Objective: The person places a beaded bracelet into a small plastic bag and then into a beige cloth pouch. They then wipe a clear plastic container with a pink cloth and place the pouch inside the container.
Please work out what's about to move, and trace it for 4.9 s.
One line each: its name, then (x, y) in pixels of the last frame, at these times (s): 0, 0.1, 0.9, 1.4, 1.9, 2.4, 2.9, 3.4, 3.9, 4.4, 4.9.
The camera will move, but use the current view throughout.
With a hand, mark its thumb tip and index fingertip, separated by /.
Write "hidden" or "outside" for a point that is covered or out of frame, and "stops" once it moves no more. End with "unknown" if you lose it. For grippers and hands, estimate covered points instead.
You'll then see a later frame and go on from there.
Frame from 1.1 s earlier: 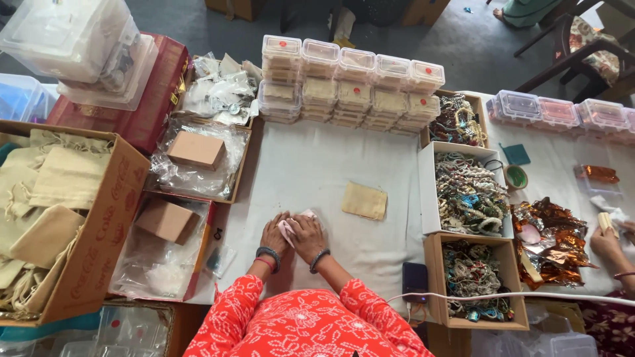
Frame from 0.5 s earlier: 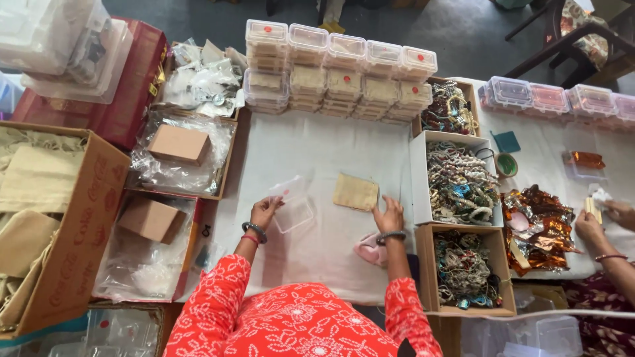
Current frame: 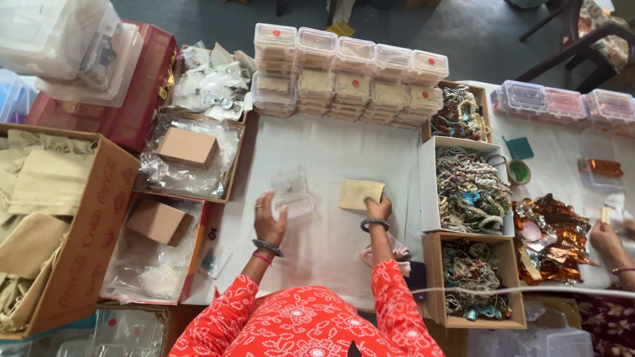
beige cloth pouch: (361, 194) (361, 191) (318, 223) (313, 221) (311, 222) (318, 206) (292, 208) (285, 206) (287, 208) stops
left hand: (281, 205)/(266, 190) (300, 207)/(287, 188) (310, 210)/(315, 204) (306, 215)/(307, 204) (300, 219)/(302, 201) (282, 213)/(274, 203) (277, 227)/(276, 214) (288, 232)/(285, 221) (282, 239)/(286, 219) (272, 217)/(266, 214) (277, 209)/(276, 206)
right hand: (367, 197)/(375, 194) (364, 194)/(369, 191) (331, 226)/(324, 221) (335, 237)/(324, 218) (322, 223)/(321, 215) (324, 210)/(326, 203) (299, 208)/(302, 205) (292, 208)/(300, 200) (297, 219)/(295, 203) stops

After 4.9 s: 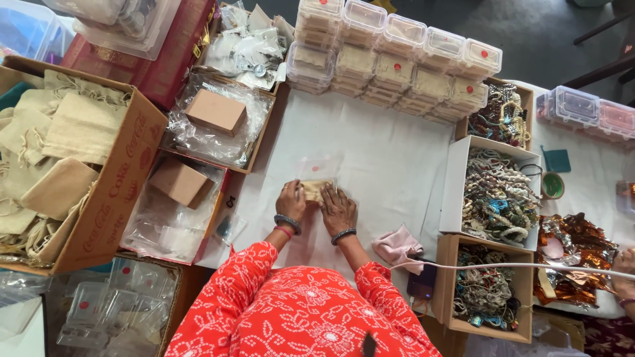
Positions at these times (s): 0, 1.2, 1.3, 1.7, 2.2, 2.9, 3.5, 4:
left hand: (301, 188)/(301, 185) (316, 212)/(318, 193) (314, 211)/(318, 193) (310, 213)/(317, 193) (307, 213)/(318, 192) (291, 218)/(295, 201) (304, 205)/(304, 190) (306, 205)/(303, 191)
right hand: (321, 203)/(323, 187) (326, 200)/(330, 187) (321, 205)/(324, 191) (321, 204)/(325, 188) (327, 172)/(333, 149) (322, 196)/(322, 185) (320, 198)/(321, 186) (322, 197)/(326, 181)

